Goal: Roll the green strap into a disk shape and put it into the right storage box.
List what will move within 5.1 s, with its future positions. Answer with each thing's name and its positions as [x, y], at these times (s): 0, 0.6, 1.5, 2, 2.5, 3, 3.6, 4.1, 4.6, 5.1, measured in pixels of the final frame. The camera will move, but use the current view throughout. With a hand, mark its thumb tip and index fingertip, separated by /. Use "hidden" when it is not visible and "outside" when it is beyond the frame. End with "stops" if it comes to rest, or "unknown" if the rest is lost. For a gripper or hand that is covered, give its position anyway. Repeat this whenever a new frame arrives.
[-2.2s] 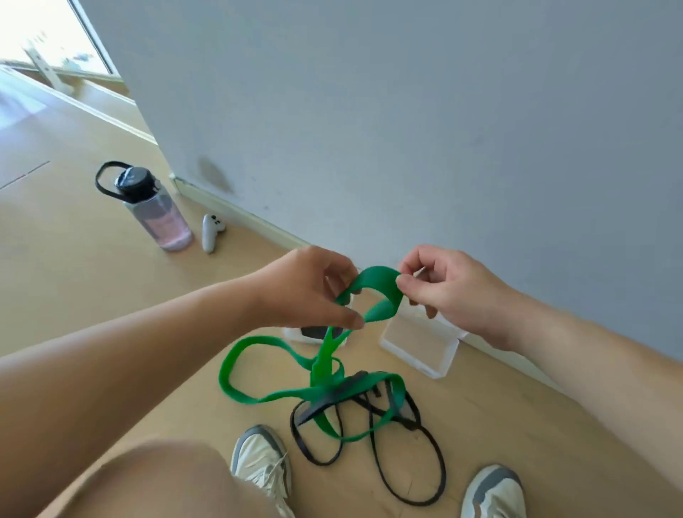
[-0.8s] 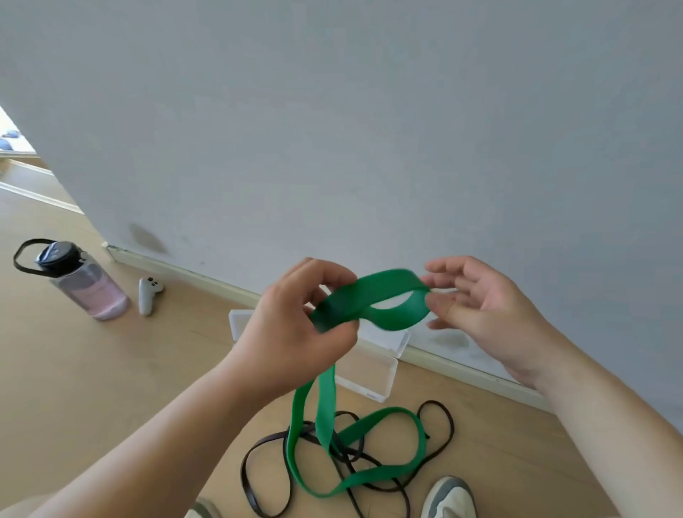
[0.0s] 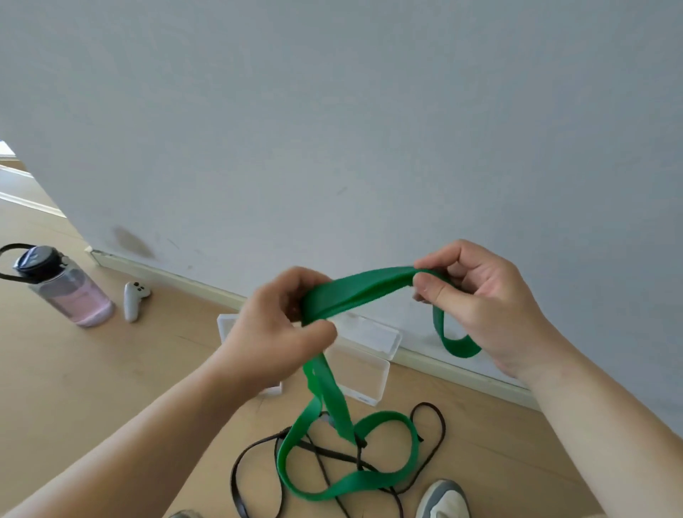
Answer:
green strap: [341, 342] [327, 374] [323, 374] [355, 352] [339, 380] [362, 376] [344, 370] [347, 368] [395, 340] [380, 341]
left hand: [323, 330]/[333, 295] [342, 329]/[327, 297] [345, 325]/[339, 293] [361, 362]/[356, 307] [356, 334]/[355, 317] [371, 364]/[360, 302] [358, 326]/[359, 295] [351, 352]/[338, 300] [380, 349]/[352, 289] [364, 344]/[371, 305]
right hand: [416, 284]/[416, 275] [357, 333]/[359, 300] [354, 334]/[369, 284] [392, 271]/[389, 258] [367, 343]/[367, 305] [375, 306]/[364, 295] [365, 341]/[382, 306] [371, 297]/[369, 289] [422, 284]/[421, 273] [420, 278]/[422, 264]

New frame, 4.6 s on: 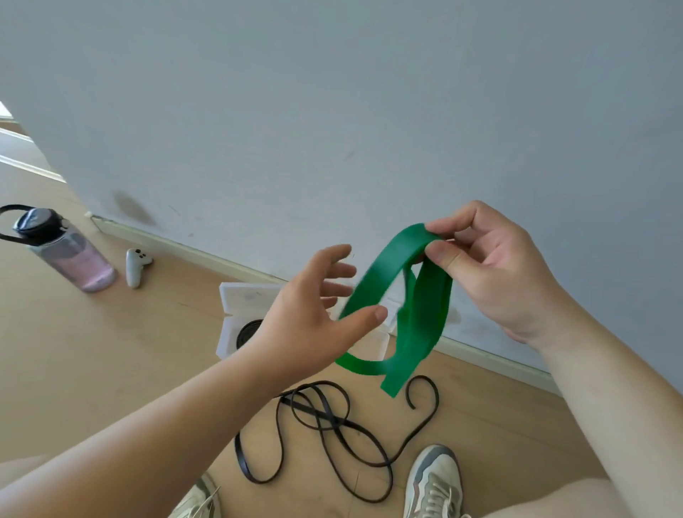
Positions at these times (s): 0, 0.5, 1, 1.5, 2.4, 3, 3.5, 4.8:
green strap: [400, 304] [385, 305] [380, 293] [348, 331] [342, 336] [360, 316] [352, 350] [365, 315]
left hand: [384, 313]/[357, 254] [368, 308]/[376, 270] [370, 291]/[382, 238] [372, 301]/[359, 241] [355, 296]/[367, 245] [352, 307]/[351, 249] [368, 307]/[359, 264] [364, 298]/[356, 252]
right hand: [430, 249]/[429, 237] [428, 242]/[431, 227] [401, 308]/[422, 270] [370, 291]/[360, 272] [371, 303]/[371, 272] [417, 302]/[417, 282] [375, 323]/[366, 279] [402, 309]/[413, 275]

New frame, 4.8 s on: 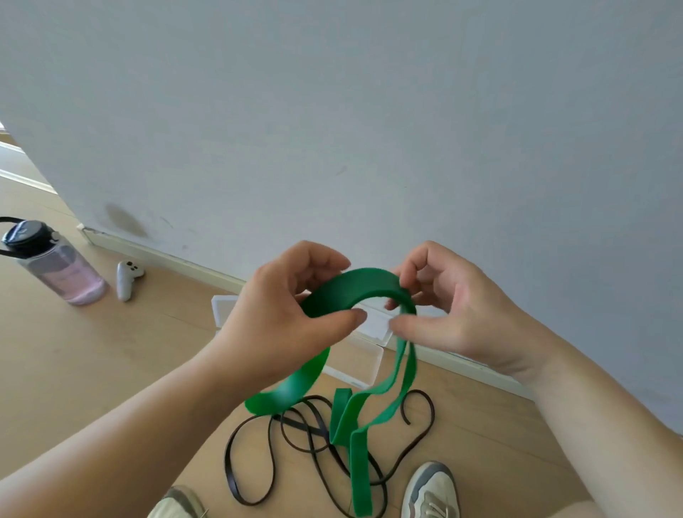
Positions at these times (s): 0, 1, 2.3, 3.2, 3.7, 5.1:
green strap: [357, 331] [365, 353] [379, 322] [343, 374] [351, 370] [348, 395]
left hand: [356, 313]/[349, 267] [319, 325]/[348, 285] [312, 310]/[305, 297] [371, 353]/[353, 270] [347, 314]/[342, 302] [344, 301]/[356, 286]
right hand: [395, 325]/[406, 290] [369, 361]/[394, 321] [430, 274]/[417, 266] [372, 290]/[362, 282] [355, 329]/[362, 296] [362, 318]/[364, 294]

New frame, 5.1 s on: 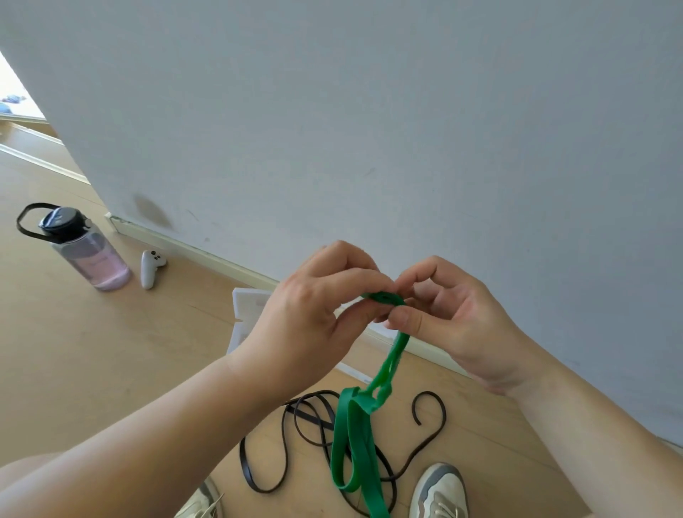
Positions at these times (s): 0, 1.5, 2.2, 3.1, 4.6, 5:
green strap: [379, 390] [386, 358] [389, 354] [380, 344] [375, 321] [365, 287]
left hand: [378, 299]/[390, 285] [365, 278]/[356, 278] [351, 272]/[364, 250] [364, 288]/[365, 254] [362, 292]/[359, 263] [355, 272]/[342, 235]
right hand: [394, 316]/[396, 293] [389, 265]/[389, 263] [374, 270]/[372, 265] [383, 278]/[380, 265] [376, 290]/[372, 263] [383, 260]/[381, 234]

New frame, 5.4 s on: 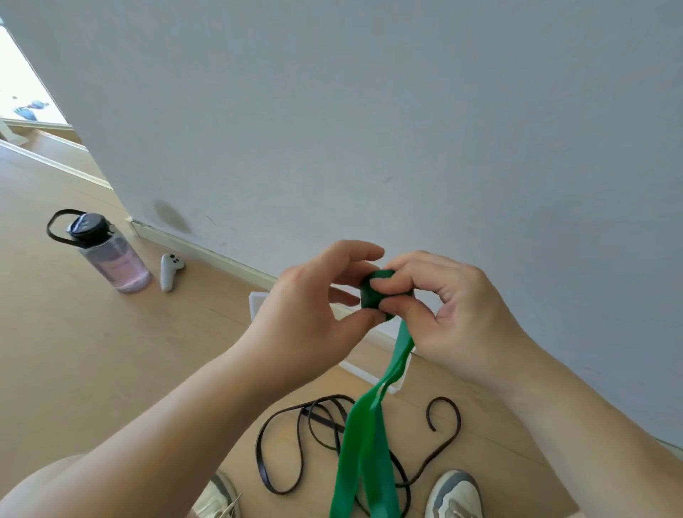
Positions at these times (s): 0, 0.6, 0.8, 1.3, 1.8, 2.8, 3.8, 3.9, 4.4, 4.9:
green strap: [386, 320] [383, 295] [377, 299] [391, 310] [392, 301] [385, 304] [377, 285] [377, 279] [382, 304] [388, 280]
left hand: [385, 311]/[380, 256] [383, 288]/[363, 256] [380, 291]/[355, 272] [382, 313]/[364, 276] [376, 296]/[373, 262] [372, 298]/[377, 268] [356, 275]/[363, 250] [361, 271]/[360, 246] [369, 297]/[373, 273] [370, 285]/[353, 261]
right hand: [389, 299]/[376, 289] [401, 277]/[390, 251] [390, 279]/[374, 254] [391, 298]/[382, 272] [406, 287]/[384, 267] [396, 298]/[389, 273] [390, 292]/[387, 245] [396, 280]/[395, 237] [394, 297]/[375, 279] [408, 267]/[403, 247]

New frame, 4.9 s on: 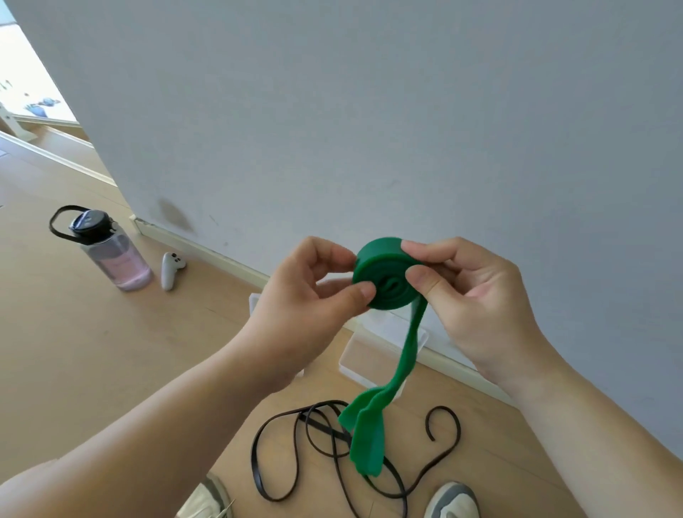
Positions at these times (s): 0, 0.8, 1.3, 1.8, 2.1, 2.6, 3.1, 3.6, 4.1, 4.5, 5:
green strap: [388, 286] [385, 280] [386, 309] [388, 304] [387, 280] [387, 306] [382, 303] [387, 313] [389, 292] stops
left hand: [370, 291]/[353, 265] [363, 275]/[356, 247] [368, 302]/[382, 273] [372, 304]/[372, 281] [361, 281]/[370, 245] [368, 302]/[374, 273] [372, 296]/[363, 266] [368, 309]/[375, 280] [368, 285]/[350, 278] [373, 295]/[368, 274] [375, 290]/[379, 256]
right hand: [410, 273]/[404, 253] [401, 291]/[402, 239] [398, 304]/[390, 275] [410, 295]/[381, 278] [413, 280]/[421, 247] [403, 296]/[396, 268] [405, 291]/[385, 270] [396, 305]/[388, 283] [410, 282]/[394, 248] [404, 294]/[402, 266] [410, 289]/[409, 253]

